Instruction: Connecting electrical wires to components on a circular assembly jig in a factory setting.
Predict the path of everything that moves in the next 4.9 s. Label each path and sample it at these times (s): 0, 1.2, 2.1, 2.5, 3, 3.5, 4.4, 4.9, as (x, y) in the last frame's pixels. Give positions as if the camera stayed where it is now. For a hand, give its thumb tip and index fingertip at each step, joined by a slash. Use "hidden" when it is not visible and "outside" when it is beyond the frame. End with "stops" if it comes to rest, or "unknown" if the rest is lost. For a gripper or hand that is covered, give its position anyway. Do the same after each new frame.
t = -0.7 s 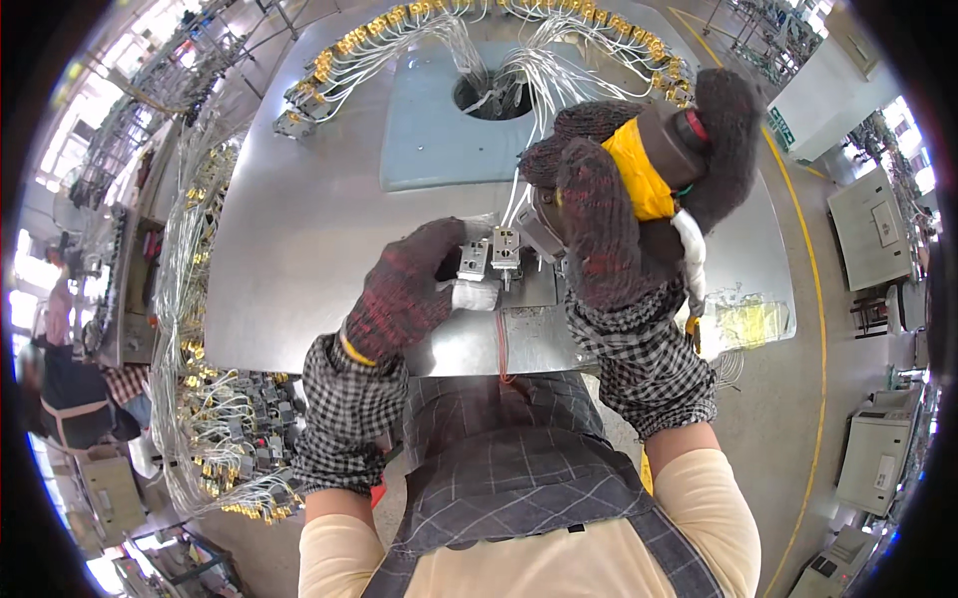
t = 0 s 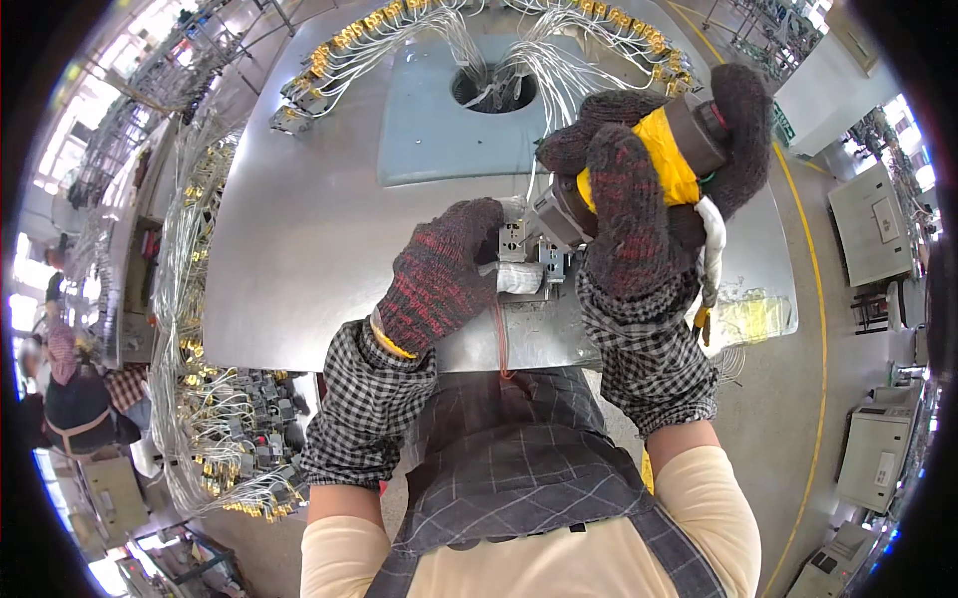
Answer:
power tool wrapped in yellow tape: (641, 164) (791, 379) (706, 351) stops
bundle of white wires with yellow components: (382, 45) (382, 45) (382, 45) (382, 45) (382, 45) (382, 45) (351, 117) (233, 252)
bundle of white wires with yellow components: (576, 54) (576, 54) (576, 54) (576, 54) outside outside outside (620, 55)
small metal component with white wires: (513, 242) (586, 234) (594, 243) hidden hidden hidden hidden hidden
left hand: (530, 275)/(504, 210) (617, 266)/(590, 197) (323, 218)/(301, 188) (330, 218)/(312, 192) (321, 237)/(313, 224) (330, 222)/(320, 207) (421, 114)/(429, 105) (250, 211)/(207, 188)
right hand: (638, 156)/(713, 83) (831, 385)/(833, 362) (723, 385)/(715, 381) (594, 103)/(620, 39) (589, 104)/(575, 76) (577, 63)/(520, 25) (573, 60)/(555, 55) (633, 53)/(603, 32)

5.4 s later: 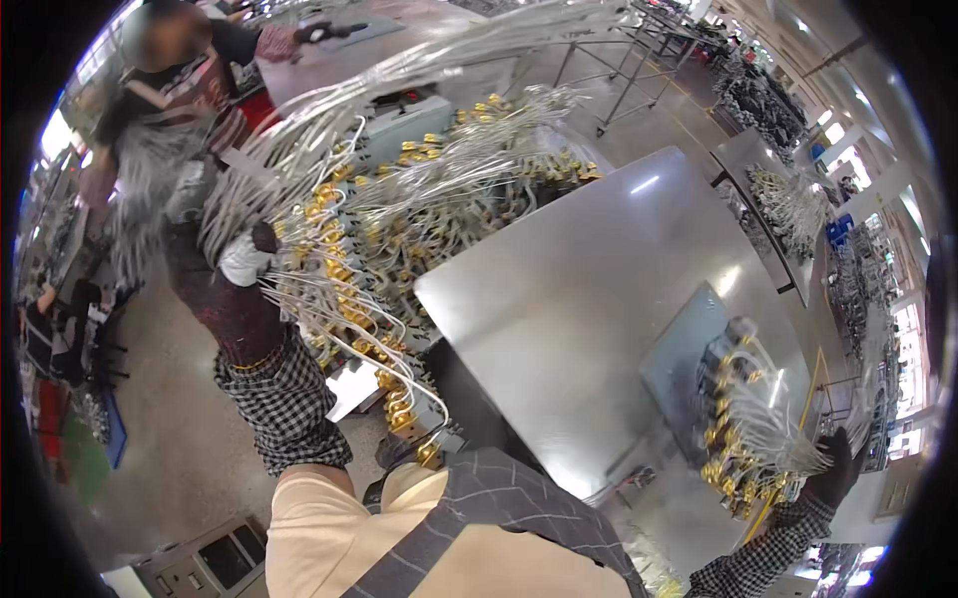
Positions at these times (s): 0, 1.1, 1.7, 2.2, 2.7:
bundle of white wires with yellow components: (292, 217) (169, 422) (321, 230) (354, 202) (396, 187)
bundle of white wires with yellow components: (771, 426) (274, 216) (312, 105) stops
left hand: (254, 216)/(196, 173) (156, 430)/(130, 437) (317, 223)/(301, 217) (340, 194)/(323, 188) (341, 201)/(307, 181)
right hand: (837, 441)/(860, 431) (322, 207)/(341, 205) (335, 228)/(348, 212) (367, 177)/(355, 180) (541, 224)/(550, 214)

